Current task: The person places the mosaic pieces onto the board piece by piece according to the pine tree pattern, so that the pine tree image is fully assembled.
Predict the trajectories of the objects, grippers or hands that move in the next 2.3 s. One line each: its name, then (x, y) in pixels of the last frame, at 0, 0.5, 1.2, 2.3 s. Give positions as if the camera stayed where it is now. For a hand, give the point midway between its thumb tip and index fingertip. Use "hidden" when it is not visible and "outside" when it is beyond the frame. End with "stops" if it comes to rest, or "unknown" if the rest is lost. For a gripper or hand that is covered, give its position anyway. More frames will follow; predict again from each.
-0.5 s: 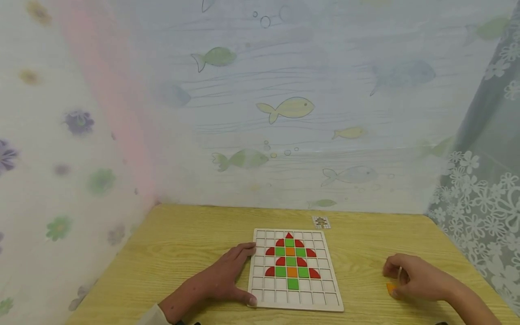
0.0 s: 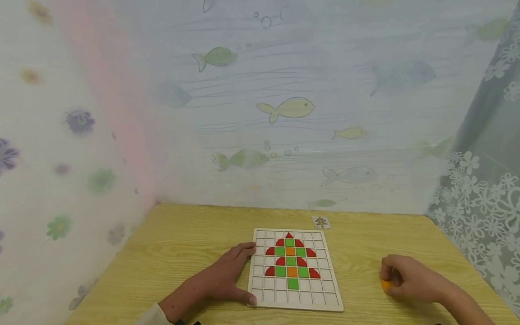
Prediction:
orange square mosaic tile: (387, 285) (375, 286) (338, 276) hidden
right hand: (382, 284) (370, 281) (334, 271) unknown

